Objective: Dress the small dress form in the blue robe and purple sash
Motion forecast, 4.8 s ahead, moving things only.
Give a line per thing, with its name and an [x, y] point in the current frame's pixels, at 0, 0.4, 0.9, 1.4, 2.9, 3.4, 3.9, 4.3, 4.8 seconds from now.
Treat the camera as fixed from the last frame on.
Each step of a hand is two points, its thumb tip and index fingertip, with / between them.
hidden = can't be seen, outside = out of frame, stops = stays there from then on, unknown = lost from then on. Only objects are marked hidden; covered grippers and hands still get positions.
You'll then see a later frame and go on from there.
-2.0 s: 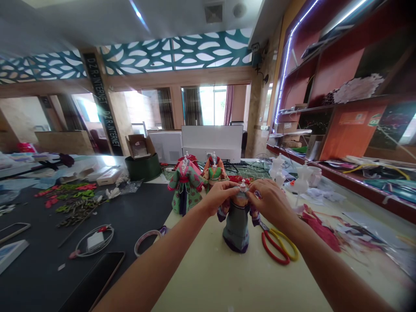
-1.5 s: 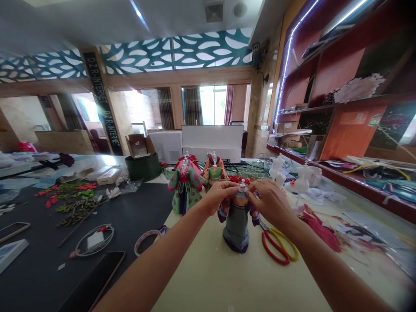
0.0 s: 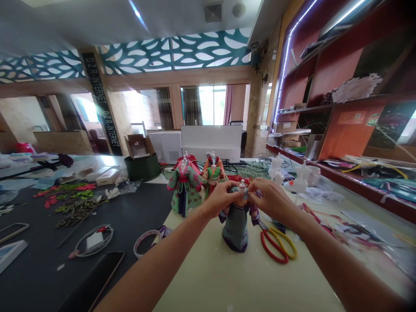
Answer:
left hand: [247, 193]/[244, 188] [249, 192]/[246, 188] [248, 192]/[246, 188] [249, 193]/[246, 188] [248, 193]/[244, 186] [240, 194]/[236, 189] stops
right hand: [252, 192]/[251, 195] [251, 190]/[249, 194] [252, 188]/[251, 193] [250, 188]/[251, 189] [248, 190]/[245, 187] stops

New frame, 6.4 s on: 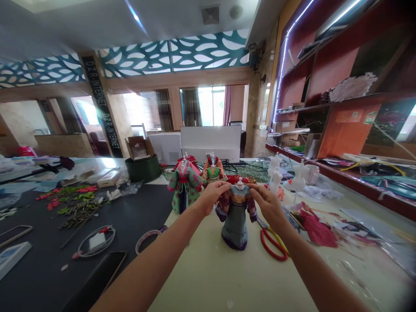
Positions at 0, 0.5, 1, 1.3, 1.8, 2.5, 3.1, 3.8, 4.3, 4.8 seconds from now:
purple sash: [170, 239] [170, 239] [170, 239] [170, 239] [170, 239] [170, 239] [169, 240] [165, 220] [217, 242] [202, 273]
left hand: [235, 184]/[233, 187] [215, 202]/[215, 207] [216, 209]/[213, 205] [214, 209]/[210, 203] [212, 207]/[208, 199] [187, 213]/[190, 214] [174, 224]/[174, 229] [173, 186]/[174, 189] [222, 231]/[223, 231] outside
right hand: [251, 188]/[246, 185] [265, 204]/[263, 202] [258, 215]/[256, 210] [260, 216]/[261, 210] [262, 217]/[265, 210] [264, 220]/[268, 215] [264, 220]/[266, 216] [263, 221]/[265, 216] [239, 236]/[238, 240] unknown

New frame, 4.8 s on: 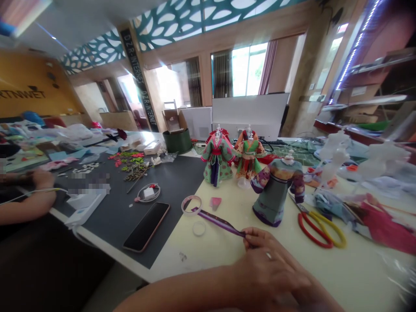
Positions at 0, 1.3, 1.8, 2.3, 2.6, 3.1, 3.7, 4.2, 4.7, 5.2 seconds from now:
purple sash: [242, 233] [264, 223] [259, 225] [264, 226] [269, 225] [268, 220] [276, 211] [273, 212] [273, 211] [283, 208]
large white tape roll: [191, 205] [199, 196] [199, 196] [200, 199] [197, 200] [193, 200] stops
left hand: outside/[313, 288] [196, 200]/[195, 198] [196, 194]/[196, 195] [201, 205]/[201, 205] [202, 205]/[201, 204] [256, 221]/[256, 218] [267, 212]/[263, 216] [264, 218]/[261, 220] [263, 216]/[262, 217] [265, 209]/[266, 211]

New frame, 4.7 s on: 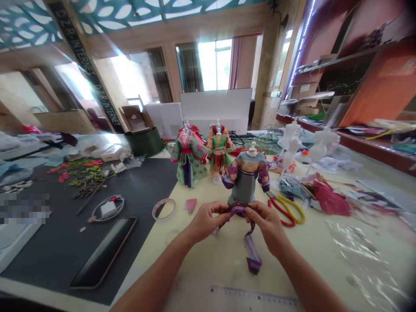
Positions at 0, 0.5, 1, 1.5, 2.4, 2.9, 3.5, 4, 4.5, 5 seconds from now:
purple sash: [238, 210] [244, 203] [255, 205] [270, 239] [261, 163] [255, 142] [253, 153] [255, 155] [254, 168] [254, 175]
left hand: [233, 214]/[233, 214] [233, 207]/[235, 208] [255, 217]/[249, 213] [270, 254]/[261, 243] [253, 156]/[249, 164] [245, 134]/[244, 141] [244, 145]/[244, 144] [247, 147]/[245, 145] [251, 158]/[241, 148] [248, 184]/[242, 180]
right hand: [246, 208]/[243, 212] [254, 201]/[252, 203] [262, 204]/[260, 203] [281, 240]/[278, 238] [286, 164]/[281, 155] [263, 134]/[267, 131] [260, 147]/[263, 143] [261, 149]/[263, 145] [262, 157]/[264, 152] [261, 180]/[266, 172]

